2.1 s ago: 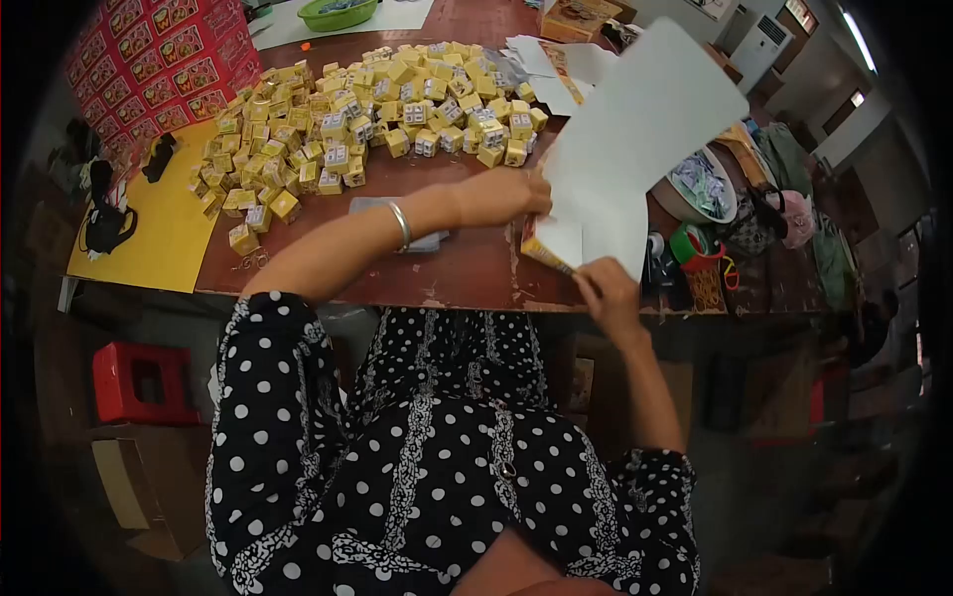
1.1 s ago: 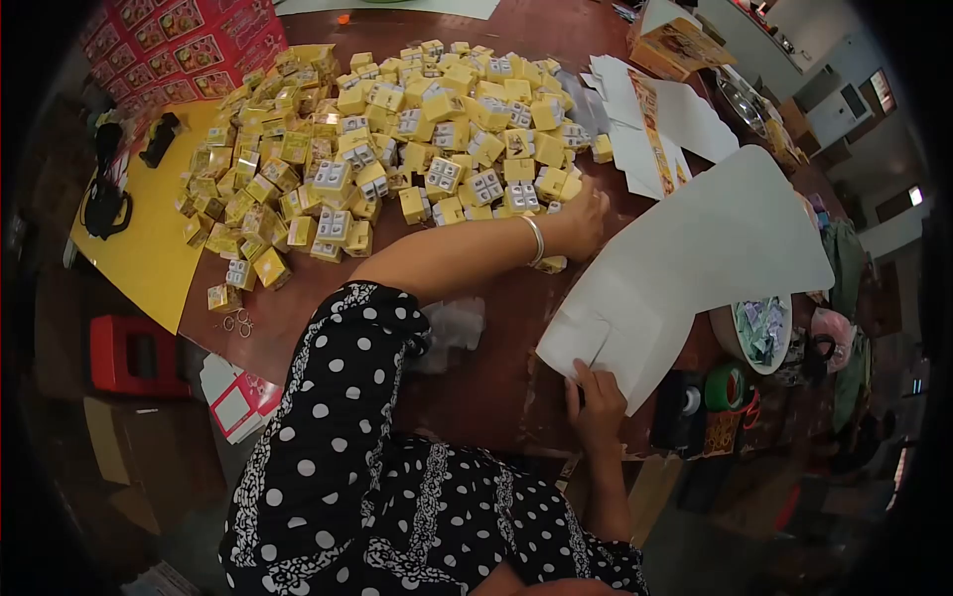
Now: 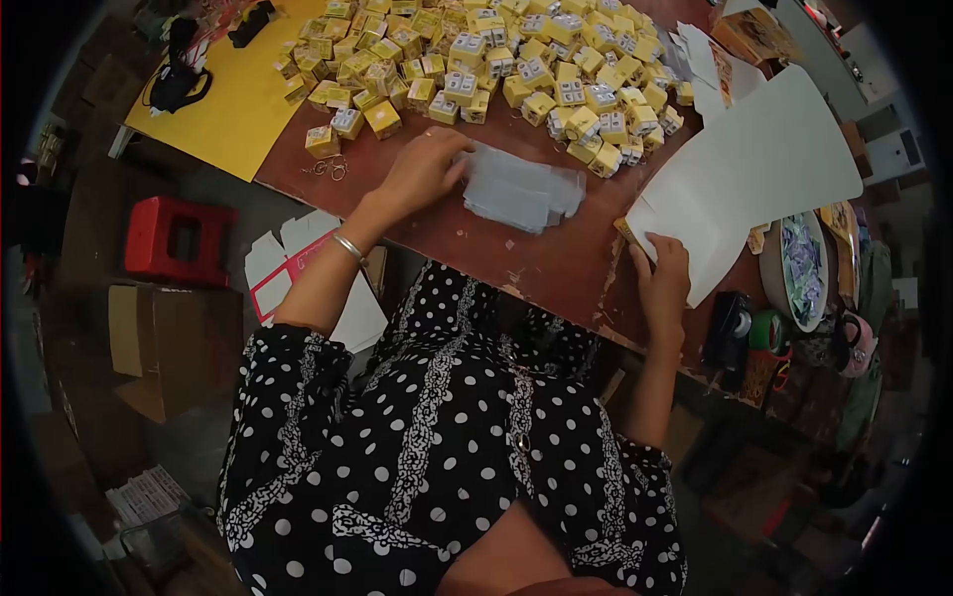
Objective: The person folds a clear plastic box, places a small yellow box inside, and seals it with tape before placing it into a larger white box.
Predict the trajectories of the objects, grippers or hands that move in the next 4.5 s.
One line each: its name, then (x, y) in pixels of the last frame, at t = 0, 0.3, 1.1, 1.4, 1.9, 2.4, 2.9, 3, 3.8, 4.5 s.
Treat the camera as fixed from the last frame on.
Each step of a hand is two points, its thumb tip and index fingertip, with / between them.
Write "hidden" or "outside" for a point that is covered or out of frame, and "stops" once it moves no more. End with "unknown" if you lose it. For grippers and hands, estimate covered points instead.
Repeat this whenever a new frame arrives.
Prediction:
clear plastic folding box: hidden hidden (528, 203) (538, 201) (537, 227) (538, 259) (506, 262) (493, 260) (418, 268) (441, 257)
small yellow box with barcode: (383, 119) (383, 119) (383, 119) (383, 119) (383, 119) (383, 119) (383, 119) (383, 119) (383, 119) (543, 192)
left hand: (463, 159)/(463, 146) (527, 182)/(526, 149) (492, 181)/(487, 142) (539, 200)/(543, 169) (528, 224)/(548, 200) (528, 278)/(551, 221) (496, 235)/(508, 223) (478, 229)/(495, 218) (418, 289)/(412, 237) (438, 255)/(440, 228)
right hand: (641, 247)/(651, 237) (637, 243)/(641, 245) (635, 263)/(635, 257) (576, 274)/(576, 267) (583, 241)/(590, 209) (557, 281)/(542, 242) (590, 135)/(609, 112) (572, 131)/(595, 104) (368, 131)/(384, 93) (555, 199)/(546, 164)

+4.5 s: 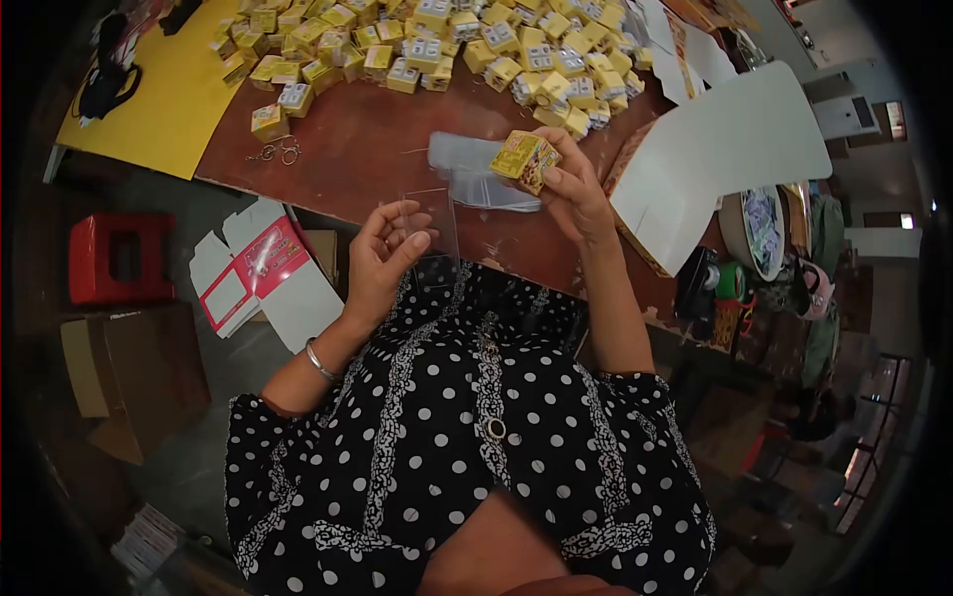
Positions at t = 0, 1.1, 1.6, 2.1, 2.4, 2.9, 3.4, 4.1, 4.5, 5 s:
clear plastic folding box: (427, 238) (508, 248) (513, 259) (534, 263) (543, 277) stops
small yellow box with barcode: (526, 161) (569, 214) (550, 228) (528, 243) (534, 264) (530, 259) (532, 265) (531, 264) (532, 262) (538, 269)
left hand: (423, 236)/(417, 206) (504, 265)/(492, 219) (518, 281)/(510, 230) (527, 272)/(526, 220) (537, 279)/(540, 239) (539, 285)/(538, 227) (536, 279)/(541, 238) (536, 284)/(540, 223) (537, 277)/(530, 212) (542, 284)/(539, 218)
right hand: (548, 170)/(531, 132) (571, 226)/(591, 197) (577, 248)/(571, 214) (549, 260)/(561, 218) (553, 262)/(555, 242) (547, 265)/(554, 254) (544, 255)/(545, 252) (551, 237)/(549, 237) (546, 247)/(545, 242) (558, 241)/(551, 243)

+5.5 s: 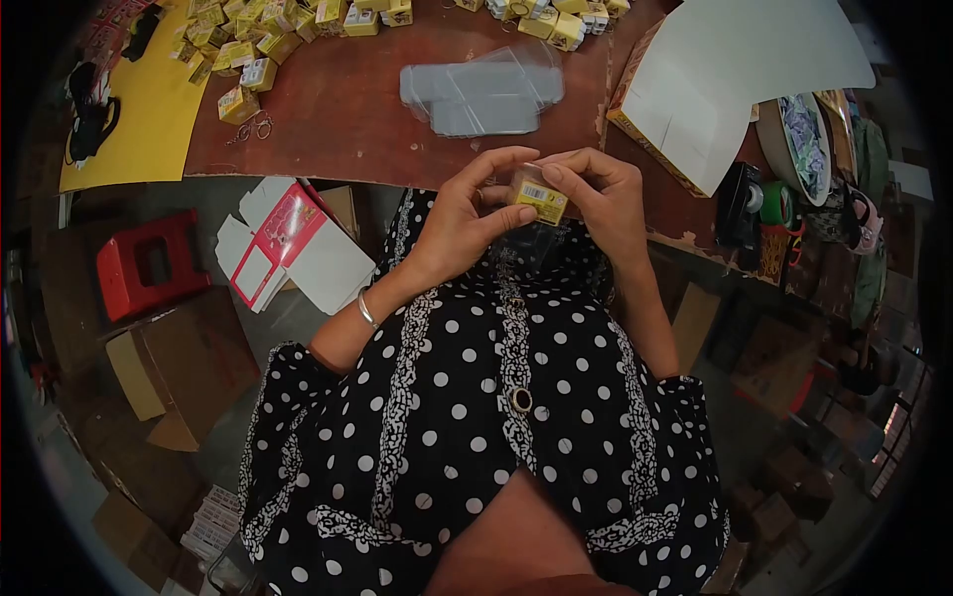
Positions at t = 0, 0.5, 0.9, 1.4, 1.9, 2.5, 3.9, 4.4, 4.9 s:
clear plastic folding box: (536, 209) (518, 172) (513, 213) (492, 192) (469, 167) (495, 188) (448, 138) (478, 246) (507, 287)
small yellow box with barcode: (539, 197) (512, 154) (489, 218) (481, 211) (462, 186) (483, 210) (457, 171) (484, 268) (489, 301)
small yellow box with key ring: (567, 31) (567, 31) (567, 31) (564, 17) (541, 51) (586, 145) (448, 119) (479, 229) (510, 284)
left hand: (534, 213)/(532, 154) (511, 170)/(496, 131) (506, 232)/(521, 148) (488, 216)/(490, 163) (464, 185)/(455, 137) (489, 206)/(486, 161) (445, 175)/(398, 62) (469, 246)/(477, 198) (493, 280)/(511, 266)
right hand: (551, 165)/(545, 168) (546, 185)/(550, 141) (556, 130)/(547, 112) (548, 14)/outside (537, 54)/(537, 29) (587, 153)/(573, 118) (493, 136)/(488, 48) (490, 201)/(485, 188) (524, 258)/(520, 256)

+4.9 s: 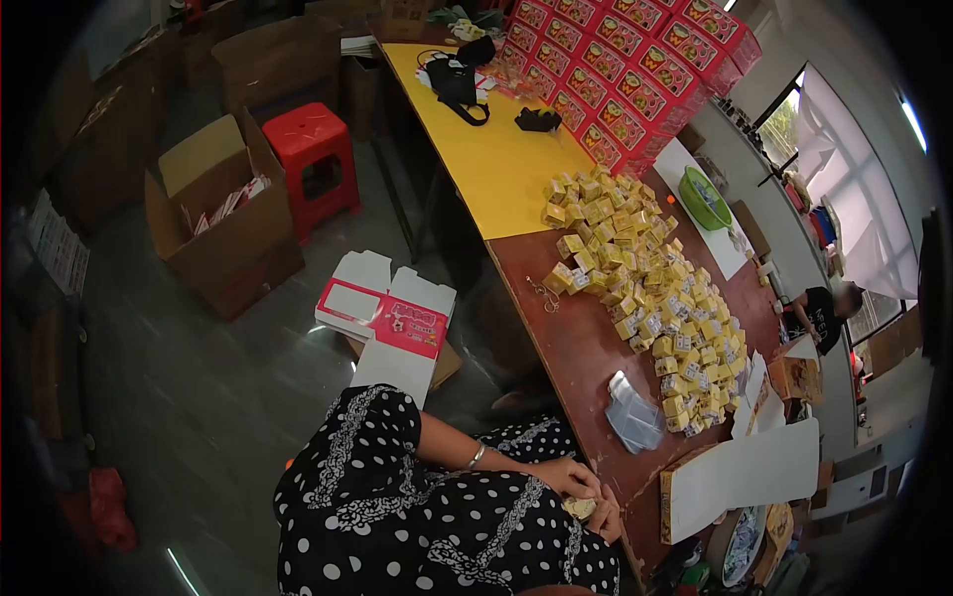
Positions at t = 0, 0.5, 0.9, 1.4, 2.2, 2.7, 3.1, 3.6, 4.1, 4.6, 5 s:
clear plastic folding box: (579, 508) (572, 516) (578, 519) (578, 519) (578, 520) (578, 518) (583, 513) (579, 496) (572, 466) (570, 453) (571, 450)
small yellow box with barcode: (579, 505) (563, 522) (567, 525) (567, 525) (567, 527) (572, 523) hidden hidden hidden hidden hidden
small yellow box with key ring: (581, 508) (585, 512) (593, 516) (593, 516) (596, 518) (597, 520) (603, 515) (587, 490) (576, 455) (569, 442) (570, 439)
left hand: (591, 497)/(596, 499) (587, 502)/(595, 499) (595, 502)/(607, 485) (592, 504)/(598, 499) (586, 508)/(588, 503) (589, 507)/(585, 505) (592, 501)/(591, 500) (487, 414)/(486, 412) (383, 354)/(362, 353) (381, 367)/(354, 365) (397, 358)/(389, 361)
right hand: (604, 500)/(590, 501) (600, 512)/(599, 505) (594, 519)/(601, 511) (592, 521)/(604, 513) (596, 522)/(598, 516) (594, 513)/(595, 511) (599, 509)/(597, 510) (605, 498)/(600, 498) (588, 469)/(588, 467) (585, 454)/(586, 453) (587, 448)/(588, 449)

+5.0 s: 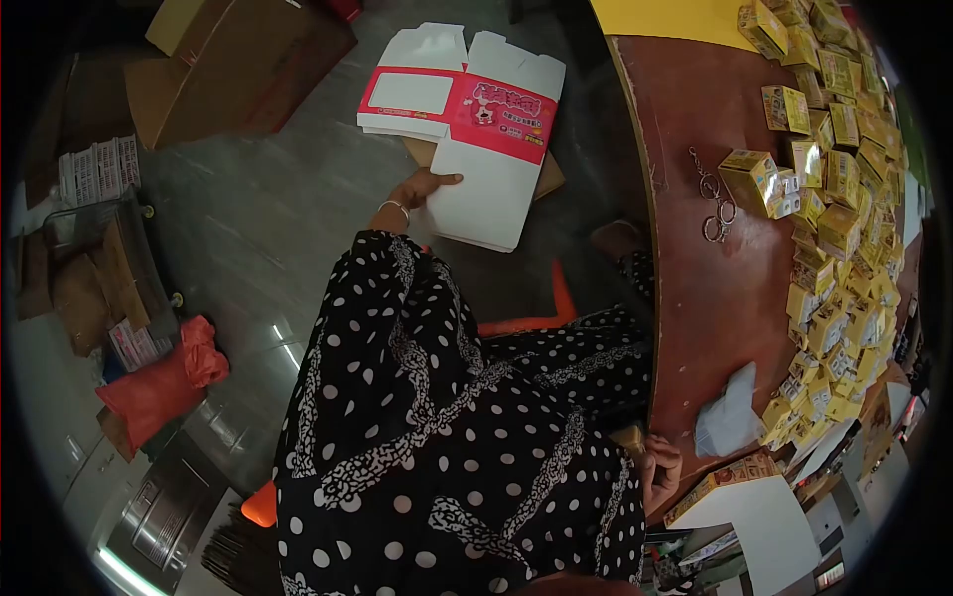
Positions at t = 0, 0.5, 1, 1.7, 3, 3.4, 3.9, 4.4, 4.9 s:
clear plastic folding box: (630, 443) (632, 446) (623, 447) (620, 447) (624, 461) (622, 482) (608, 511) (602, 517) (634, 527)
small yellow box with barcode: hidden hidden hidden hidden hidden (609, 490) (594, 516) (589, 520) (618, 532)
small yellow box with key ring: (633, 441) (635, 446) (627, 448) (623, 448) (627, 460) (627, 480) (612, 509) (606, 515) (639, 525)
stack of flat pink and white cartons: (476, 119) (491, 116) outside hidden hidden hidden outside stops
left hand: (463, 178)/(457, 174) (489, 123)/(485, 123) outside unknown
right hand: (646, 455)/(647, 454) (652, 453)/(651, 455) (649, 445)/(648, 452) (644, 445)/(644, 451) (643, 467)/(643, 468) (639, 485)/(642, 485) (623, 509)/(629, 508) (612, 523)/(617, 521) (655, 556)/(650, 550)

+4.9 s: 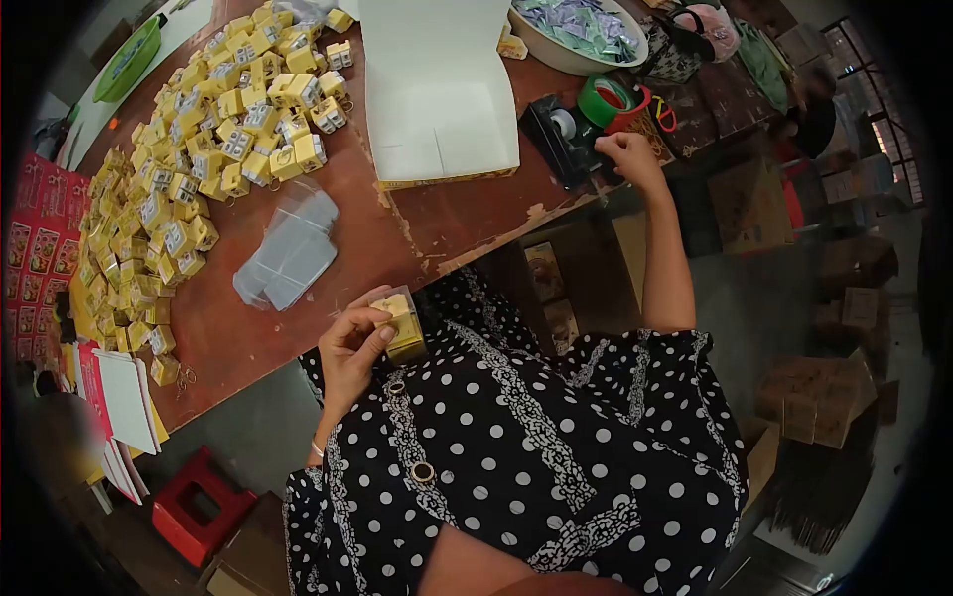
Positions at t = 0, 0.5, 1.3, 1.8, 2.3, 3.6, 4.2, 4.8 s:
clear plastic folding box: (399, 325) (409, 315) (417, 315) (402, 295) (369, 254) (366, 261) (365, 256) (430, 270)
small yellow box with barcode: (407, 347) (414, 339) (421, 340) (411, 316) (384, 276) (378, 290) (386, 277) (430, 263)
small yellow box with key ring: (396, 317) (406, 309) (414, 309) (398, 286) (366, 250) (362, 253) (357, 251) (430, 289)
left hand: (389, 330)/(386, 317) (398, 320)/(398, 308) (405, 319)/(403, 305) (386, 293)/(384, 278) (375, 277)/(370, 262) (373, 279)/(361, 264) (365, 272)/(339, 243) (425, 302)/(415, 255)
right hand: (599, 136)/(600, 145) (588, 147)/(590, 160) (614, 163)/(606, 167) (606, 172)/(604, 177) (419, 251)/(412, 250) (392, 266)/(362, 245) (388, 279)/(374, 207) (598, 137)/(598, 136)

